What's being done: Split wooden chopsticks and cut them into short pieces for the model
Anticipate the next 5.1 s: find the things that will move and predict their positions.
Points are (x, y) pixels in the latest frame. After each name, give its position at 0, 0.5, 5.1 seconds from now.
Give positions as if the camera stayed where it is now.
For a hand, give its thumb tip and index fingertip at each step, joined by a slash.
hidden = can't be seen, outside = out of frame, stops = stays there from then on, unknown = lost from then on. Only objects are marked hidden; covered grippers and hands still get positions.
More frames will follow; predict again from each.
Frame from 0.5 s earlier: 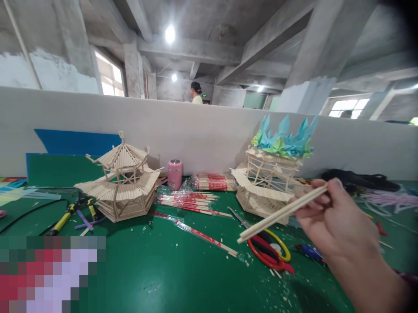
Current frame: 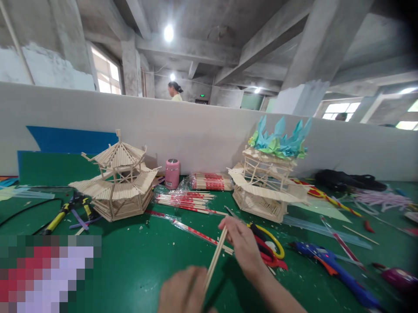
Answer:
bare wooden chopstick: (214, 261) (179, 261) hidden
bare wooden chopstick: (216, 262) (181, 262) hidden
yellow and black scissors: (269, 241) (269, 241) (127, 277)
right hand: (227, 216)/(222, 229) (234, 230)/(229, 225) (119, 255)/(120, 230)

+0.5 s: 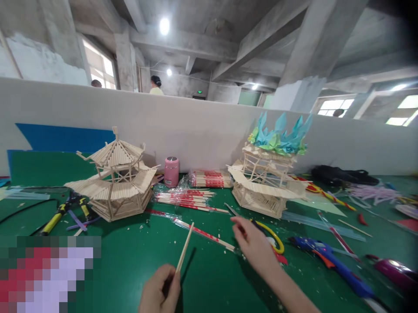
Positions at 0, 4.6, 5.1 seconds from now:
yellow and black scissors: (270, 236) (130, 280) (192, 277)
right hand: (236, 227)/(230, 222) (119, 255)/(120, 230) (160, 238)/(175, 219)

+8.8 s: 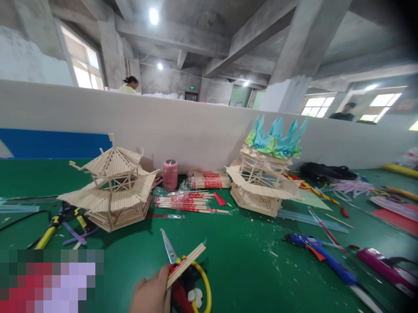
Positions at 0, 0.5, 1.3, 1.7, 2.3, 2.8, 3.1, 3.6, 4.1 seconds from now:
bare wooden chopstick: hidden (152, 258) (146, 273) (169, 272) (173, 285) (187, 278) (181, 276) (172, 278) (171, 282)
bare wooden chopstick: hidden (155, 259) (149, 273) (172, 272) (176, 285) (189, 279) (196, 279) (209, 281) (210, 281)
chopstick pair in red wrapper: hidden (159, 252) (153, 269) (177, 266) (216, 265) (212, 244) stops
red-handled scissors: (179, 285) (179, 285) (191, 278) (243, 236) (244, 241) stops
yellow and black scissors: (197, 283) (197, 283) (208, 276) (247, 226) (254, 236) stops

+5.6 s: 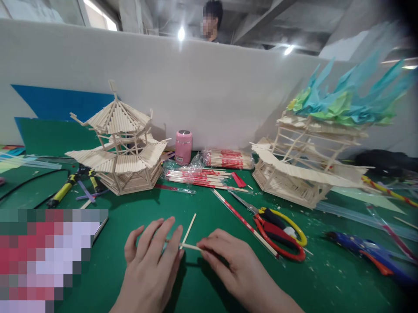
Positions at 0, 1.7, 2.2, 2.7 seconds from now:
bare wooden chopstick: (179, 251) (194, 249) (203, 254) hidden
bare wooden chopstick: (210, 252) (199, 249) (207, 255) (207, 257)
left hand: (173, 248)/(182, 229) (200, 255)/(199, 275) unknown
right hand: (204, 248)/(194, 252) (197, 241)/(199, 254) (201, 243)/(199, 263) (203, 236)/(207, 260)

